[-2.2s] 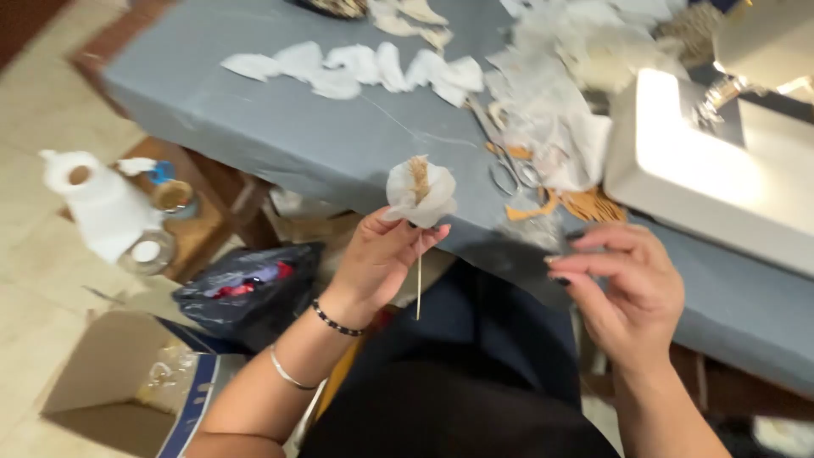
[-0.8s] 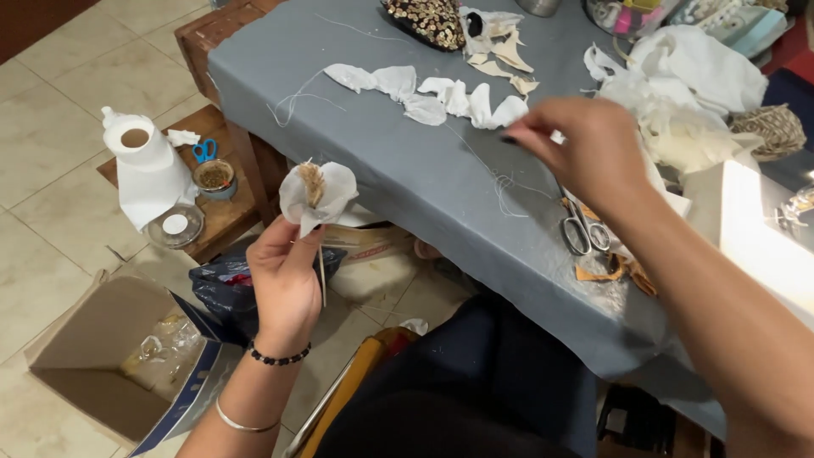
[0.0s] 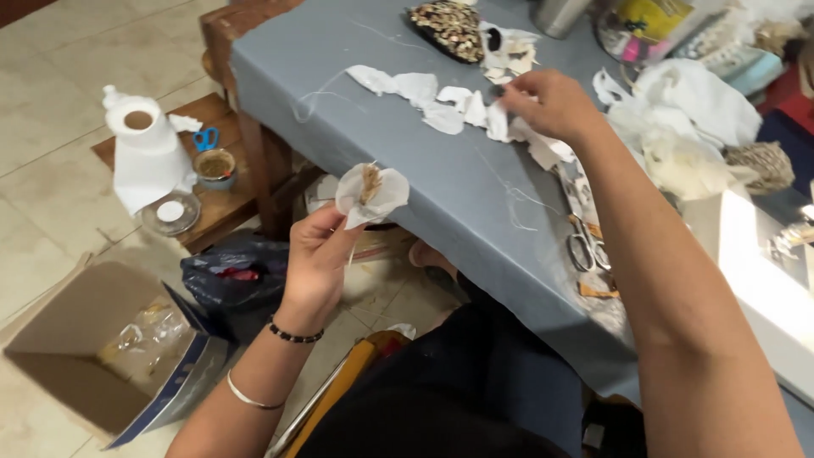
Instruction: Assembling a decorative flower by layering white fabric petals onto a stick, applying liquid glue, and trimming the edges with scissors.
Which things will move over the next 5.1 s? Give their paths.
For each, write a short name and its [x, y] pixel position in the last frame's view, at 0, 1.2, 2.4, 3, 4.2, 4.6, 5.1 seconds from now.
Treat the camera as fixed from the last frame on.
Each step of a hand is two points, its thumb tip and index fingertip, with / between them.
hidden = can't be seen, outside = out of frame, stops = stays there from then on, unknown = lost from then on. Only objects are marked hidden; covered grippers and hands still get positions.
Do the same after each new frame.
white fabric flower on a stick: [370, 195] [435, 197] [518, 244] [513, 228] [463, 223] [472, 214] [491, 329]
long strip of white fabric petals: [499, 120] [526, 111] [505, 200] [493, 200] [554, 250] [472, 176] [524, 149]
left hand: [362, 217]/[368, 199] [429, 221]/[440, 200] [501, 246]/[504, 242] [501, 240]/[506, 231] [457, 230]/[463, 215] [466, 229]/[473, 214] [467, 301]/[484, 306]
right hand: [501, 87]/[508, 94] [513, 95]/[533, 72] [529, 219]/[516, 212] [536, 202]/[507, 206] [565, 168]/[481, 227] [539, 206]/[485, 173] [580, 136]/[566, 106]

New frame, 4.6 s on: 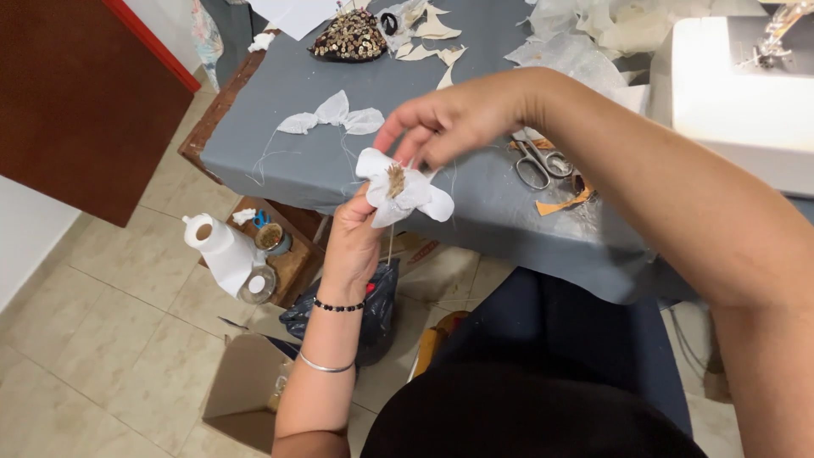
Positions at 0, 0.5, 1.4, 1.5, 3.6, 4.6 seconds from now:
white fabric flower on a stick: [401, 192] [445, 286] [386, 126] [396, 112] [355, 199] [372, 254]
long strip of white fabric petals: [376, 163] [422, 112] [442, 157] [435, 172] [425, 128] [429, 188]
left hand: [400, 208]/[403, 191] [415, 270]/[432, 268] [396, 158]/[393, 156] [407, 154]/[407, 144] [370, 214]/[375, 179] [380, 273]/[389, 243]
right hand: [426, 162]/[378, 157] [446, 77]/[417, 60] [453, 84]/[442, 84] [463, 99]/[451, 105] unknown

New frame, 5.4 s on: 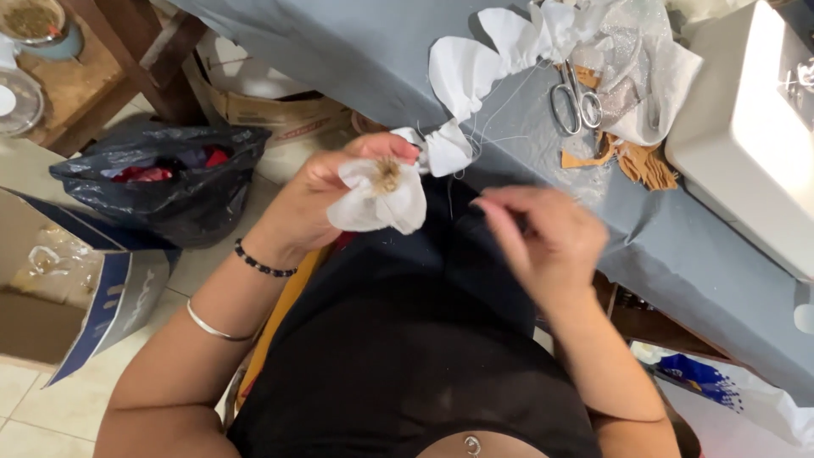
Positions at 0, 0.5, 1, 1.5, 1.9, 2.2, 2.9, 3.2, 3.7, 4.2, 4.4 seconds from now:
white fabric flower on a stick: [379, 195] [407, 156] [391, 171] [402, 179] [402, 179] [361, 184] [353, 202] [359, 228] [350, 223] [373, 182] [365, 162]
long strip of white fabric petals: [468, 74] [476, 67] [474, 68] [479, 69] [476, 73] [473, 96] [473, 96] [471, 108] [490, 109] [476, 109] [467, 89]
left hand: [376, 204]/[388, 183] [413, 166]/[423, 156] [399, 179]/[408, 173] [406, 187]/[419, 180] [408, 186]/[421, 176] [380, 192]/[400, 160] [350, 198]/[360, 191] [358, 212]/[378, 206] [358, 192]/[402, 211] [377, 185]/[399, 162] [370, 165]/[390, 144]
right hand: [479, 201]/[480, 193] [514, 131]/[522, 136] [705, 92]/[701, 101] [494, 159]/[511, 142] [596, 174]/[605, 181] [649, 221]/[658, 224] [455, 255]/[465, 195] [428, 280]/[435, 207] [463, 194]/[451, 185] [469, 87]/[460, 78] [445, 71]/[448, 51]

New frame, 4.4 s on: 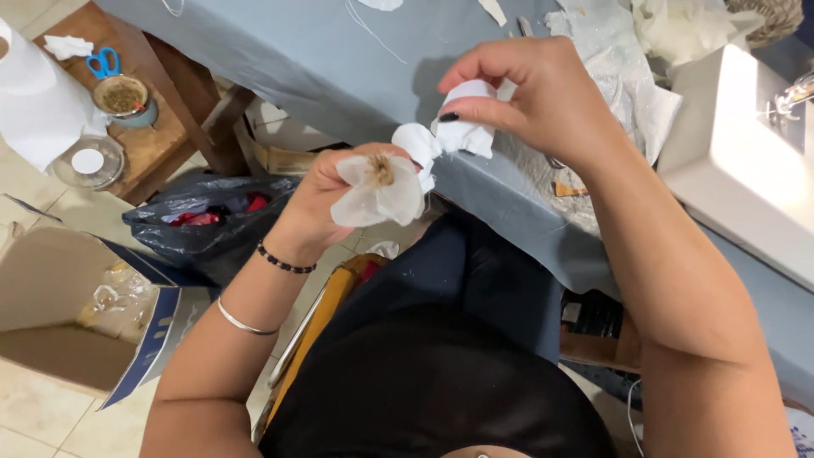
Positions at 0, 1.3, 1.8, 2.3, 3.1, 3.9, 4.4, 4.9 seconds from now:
white fabric flower on a stick: [379, 190] [519, 103] [497, 130] [397, 131] [280, 114] [231, 150] [302, 132] [294, 105]
long strip of white fabric petals: [458, 125] [585, 130] [578, 111] [586, 28] [411, 25] stops
left hand: [383, 191]/[400, 174] [517, 158]/[551, 107] [494, 172]/[521, 138] [426, 178]/[442, 133] [330, 164]/[314, 90] [260, 157]/[253, 124] [329, 161]/[328, 125] [323, 127]/[331, 122]
right hand: [444, 112]/[446, 97] [563, 159]/[566, 97] [602, 126]/[579, 113] outside [529, 6]/[529, 18] [442, 111]/[428, 87] [389, 144]/[386, 139] [546, 142]/[538, 121]

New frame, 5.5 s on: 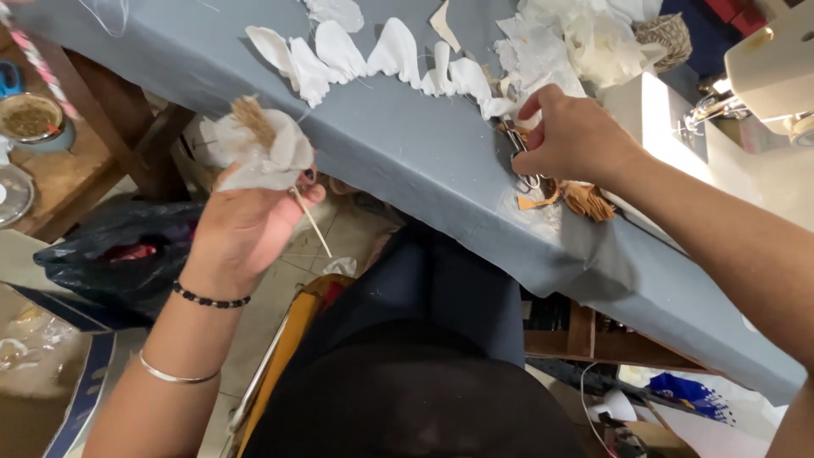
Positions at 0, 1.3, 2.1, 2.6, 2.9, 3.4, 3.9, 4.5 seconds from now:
white fabric flower on a stick: [263, 149] [269, 162] [206, 167] [238, 181] [222, 195] [222, 204] [228, 199] [230, 204]
silver metal scissors: [515, 137] [385, 133] [396, 129] [405, 86] [378, 137] [356, 124] [347, 130] [349, 138]
left hand: [293, 169]/[288, 150] [288, 192]/[276, 170] [249, 187]/[241, 166] [277, 228]/[252, 187] [244, 196]/[246, 195] [247, 210]/[252, 207] [247, 217]/[248, 189] [255, 215]/[246, 218]
right hand: [525, 164]/[525, 124] [398, 163]/[427, 182] [432, 163]/[447, 174] [441, 133]/[450, 153] [413, 164]/[427, 186] [380, 150]/[401, 173] [370, 156]/[396, 177] [369, 159]/[397, 178]

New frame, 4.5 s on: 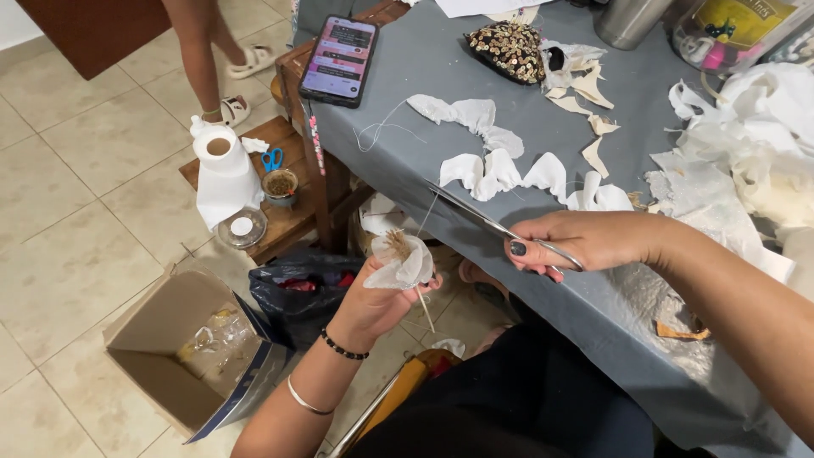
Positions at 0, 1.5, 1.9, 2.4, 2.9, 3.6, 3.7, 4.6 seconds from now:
white fabric flower on a stick: [401, 261] [397, 267] [407, 287] [433, 298] [443, 304] [438, 325] [436, 327] [408, 328]
silver metal scissors: [499, 229] [503, 228] [481, 223] [466, 226] [457, 235] [454, 235] [454, 236] [466, 234]
left hand: [415, 272]/[408, 273] [410, 287]/[410, 287] [415, 293]/[415, 285] [436, 311]/[437, 300] [442, 316]/[442, 305] [434, 330]/[439, 325] [433, 331]/[439, 328] [406, 327]/[415, 325]
right hand: [511, 248]/[532, 269] [518, 249]/[534, 273] [489, 231]/[507, 268] [467, 248]/[495, 275] [450, 257]/[475, 279] [446, 267]/[461, 275] [446, 268]/[459, 273] [466, 268]/[480, 281]

